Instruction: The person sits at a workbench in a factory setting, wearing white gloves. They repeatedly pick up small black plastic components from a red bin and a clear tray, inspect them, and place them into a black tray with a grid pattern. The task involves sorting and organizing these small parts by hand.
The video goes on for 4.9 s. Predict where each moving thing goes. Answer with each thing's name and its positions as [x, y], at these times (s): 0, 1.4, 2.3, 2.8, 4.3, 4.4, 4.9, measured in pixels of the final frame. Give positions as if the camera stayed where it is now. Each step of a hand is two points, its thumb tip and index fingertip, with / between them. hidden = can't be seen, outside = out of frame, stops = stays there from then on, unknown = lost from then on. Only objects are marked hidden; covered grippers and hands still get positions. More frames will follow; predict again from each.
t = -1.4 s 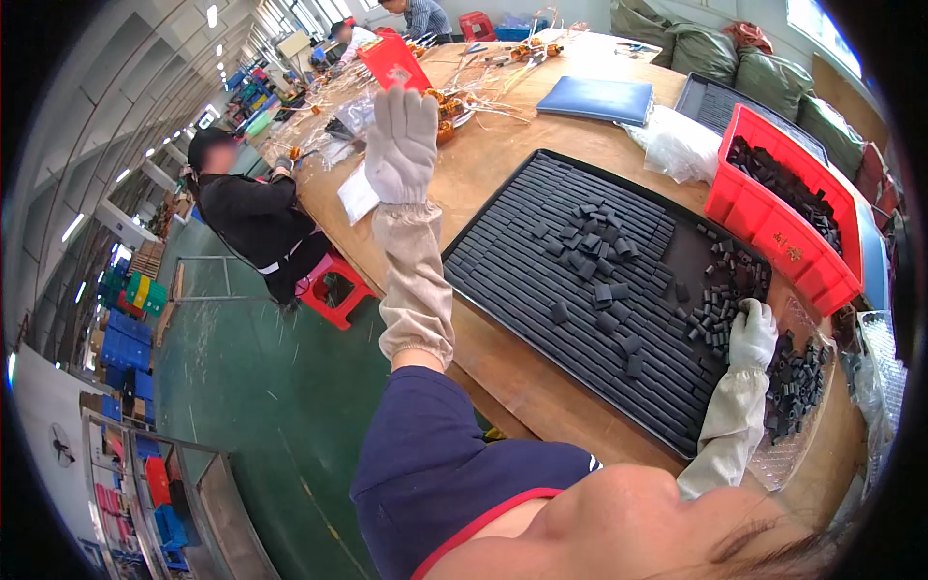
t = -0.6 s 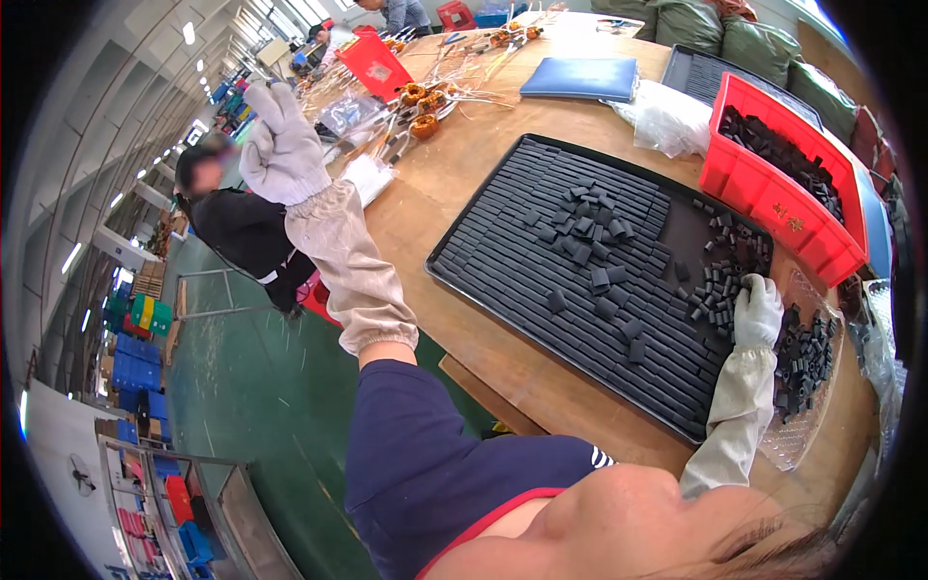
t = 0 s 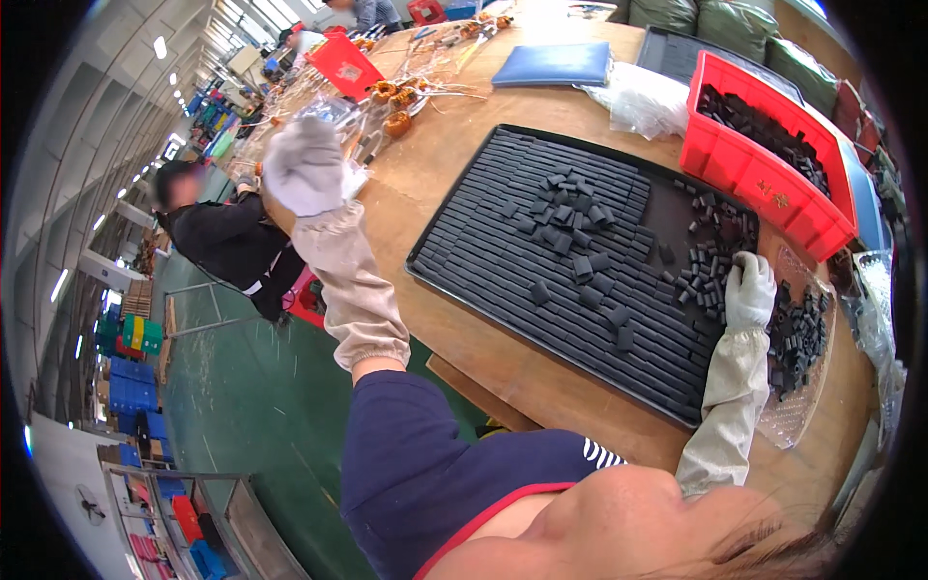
black tubular sleeve: hidden hidden [667, 276] [656, 239] [673, 265] stops
left hand: [288, 147]/[291, 159] [651, 230]/[660, 226] [655, 275]/[664, 277] [647, 241]/[655, 238] [667, 269]/[674, 268] stops
right hand: [737, 267]/[740, 258] [718, 261]/[725, 239] [683, 278]/[686, 264] [744, 299]/[751, 286] [681, 275]/[683, 261] stops

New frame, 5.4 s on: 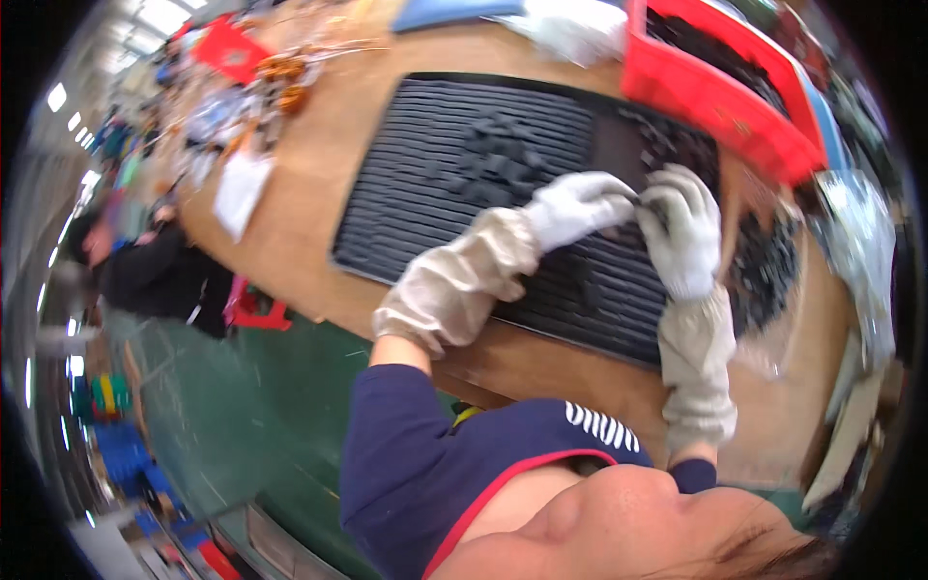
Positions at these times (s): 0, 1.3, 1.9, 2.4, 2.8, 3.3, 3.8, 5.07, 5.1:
black tubular sleeve: [637, 200] [651, 200] [629, 197] [624, 200] [637, 212] [632, 203] [548, 113] hidden hidden
left hand: [627, 207]/[634, 203] [628, 232]/[645, 198] [622, 215]/[627, 189] [621, 211]/[624, 192] [631, 226]/[635, 209] [627, 216]/[632, 207] [549, 128]/[550, 110] [587, 169]/[607, 166] [586, 168]/[605, 166]

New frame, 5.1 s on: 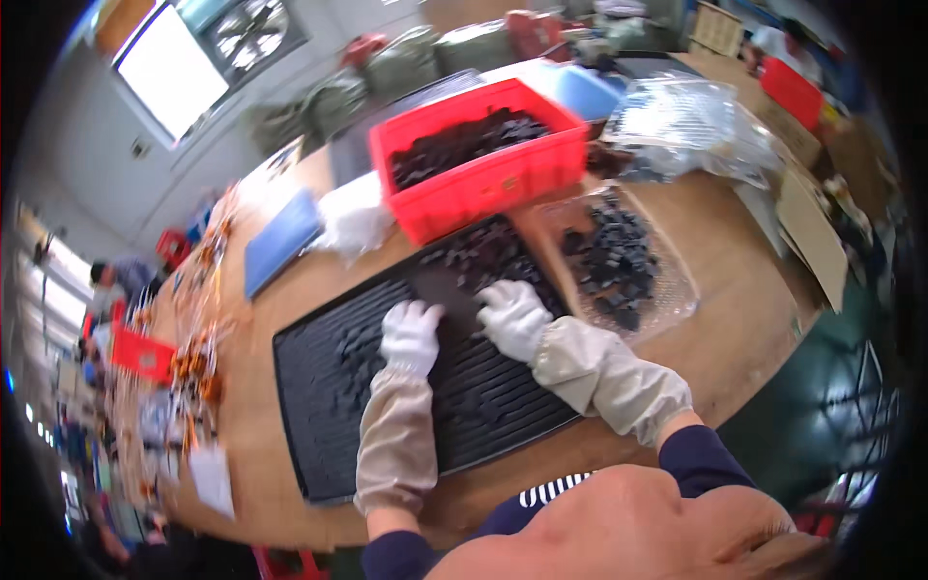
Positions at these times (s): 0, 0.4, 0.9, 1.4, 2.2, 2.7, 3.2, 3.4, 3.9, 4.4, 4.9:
left hand: [428, 323]/[440, 310] [379, 300]/[370, 275] [394, 360]/[372, 325] [337, 343]/[326, 321] [450, 334]/[466, 317] [441, 326]/[452, 319] [453, 333]/[459, 328] [456, 334]/[459, 330] [460, 338]/[461, 332] [450, 332]/[453, 326] [453, 336]/[455, 326]
right hand: [493, 324]/[493, 315] [480, 317]/[482, 309] [477, 323]/[477, 314] [468, 329]/[469, 315] [467, 337]/[459, 323] [476, 324]/[465, 314] [476, 332]/[462, 323] [473, 335]/[461, 326] [465, 329]/[463, 314] [461, 337]/[458, 324] [466, 340]/[463, 326]

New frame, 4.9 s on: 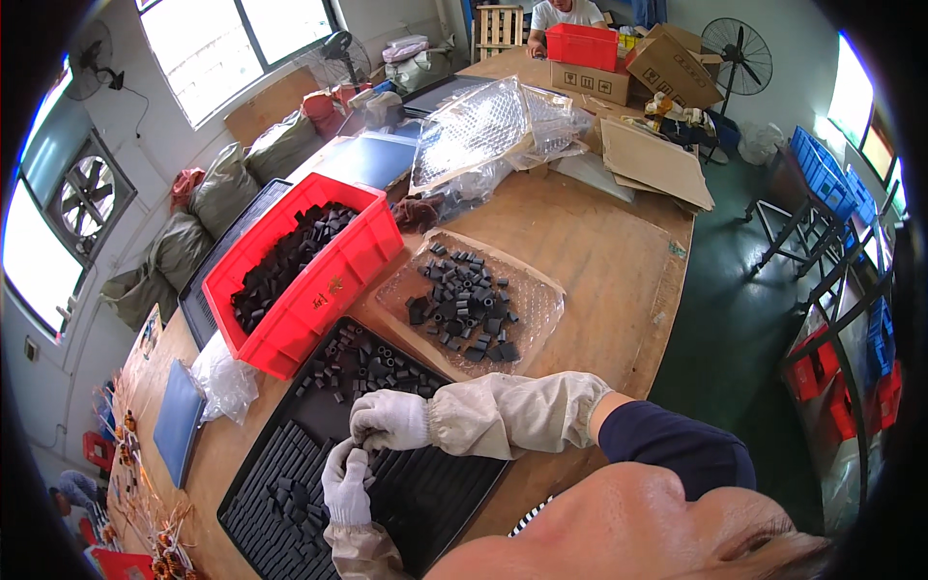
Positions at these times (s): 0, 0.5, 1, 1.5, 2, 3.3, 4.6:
black tubular sleeve: [358, 445] [358, 445] [354, 441] [357, 445] [360, 447] [321, 430] hidden
left hand: [357, 450]/[356, 439] [357, 450]/[358, 441] [341, 446]/[356, 434] [354, 451]/[358, 444] [358, 453]/[358, 443] [327, 434]/[319, 426] [358, 430]/[356, 410]
right hand: [371, 447]/[360, 437] [373, 444]/[362, 437] [369, 440]/[359, 429] [372, 445]/[360, 438] [376, 448]/[364, 441] [368, 405]/[359, 400] [382, 439]/[366, 440]

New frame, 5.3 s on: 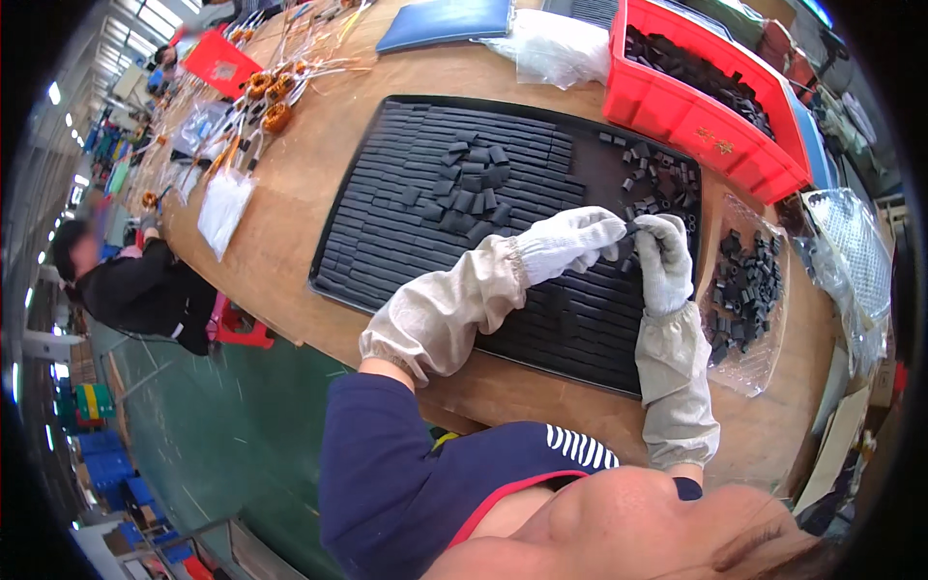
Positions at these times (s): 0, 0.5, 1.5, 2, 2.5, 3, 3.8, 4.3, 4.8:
black tubular sleeve: [629, 228] [610, 224] [621, 227] [573, 157] hidden hidden hidden hidden hidden
left hand: [622, 224]/[623, 235] [602, 226]/[605, 223] [619, 236]/[620, 228] [569, 170]/[574, 155] [577, 171]/[575, 154] [616, 218]/[622, 186] [618, 190]/[625, 197] [606, 198]/[599, 179] [596, 216]/[599, 214]
right hand: [641, 235]/[636, 224] [629, 235]/[643, 214] [631, 237]/[632, 225] [646, 224]/[653, 217] [650, 222]/[659, 211] [636, 221]/[640, 199] [636, 220]/[634, 202] [610, 226]/[612, 205] [610, 236]/[616, 222]

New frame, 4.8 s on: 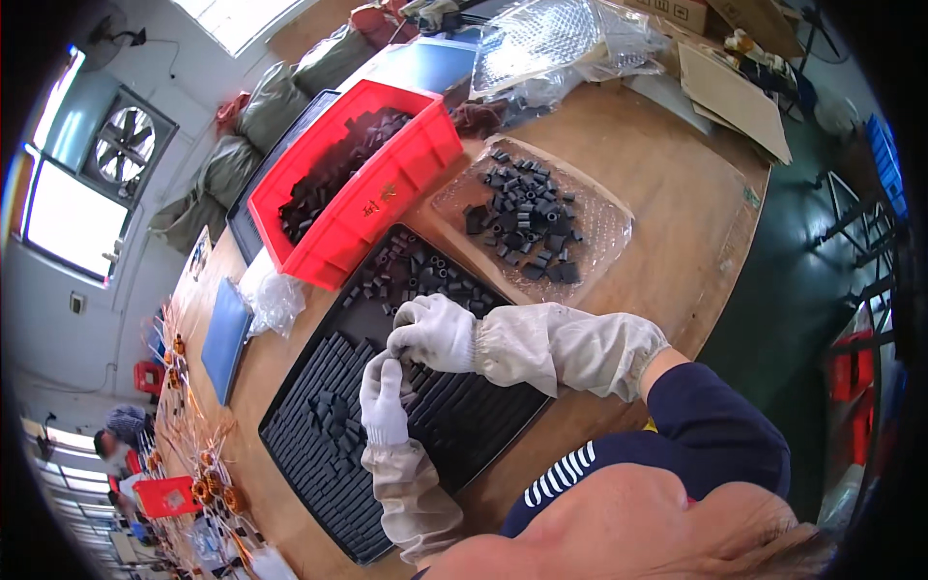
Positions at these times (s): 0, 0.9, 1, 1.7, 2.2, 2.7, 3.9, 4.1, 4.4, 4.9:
black tubular sleeve: [396, 355] [395, 357] [394, 358] [325, 330] hidden hidden hidden hidden hidden hidden
small black cylindrical core: hidden hidden hidden [400, 307] [403, 294] hidden [391, 324] [391, 324] [394, 323] hidden
left hand: [389, 361]/[394, 351] [392, 360]/[391, 351] [391, 363]/[391, 353] [326, 337]/[319, 327] [328, 336]/[322, 322] [393, 310]/[386, 297] [357, 439]/[335, 429] [346, 435]/[322, 429] [318, 433]/[319, 430] [351, 350]/[373, 330]
right hand: [410, 355]/[397, 350] [404, 355]/[397, 344] [406, 359]/[397, 347] [410, 307]/[406, 300] [413, 295]/[407, 286] [410, 303]/[400, 294] [402, 331]/[390, 320] [402, 332]/[392, 322] [405, 328]/[394, 322] [406, 393]/[384, 377]

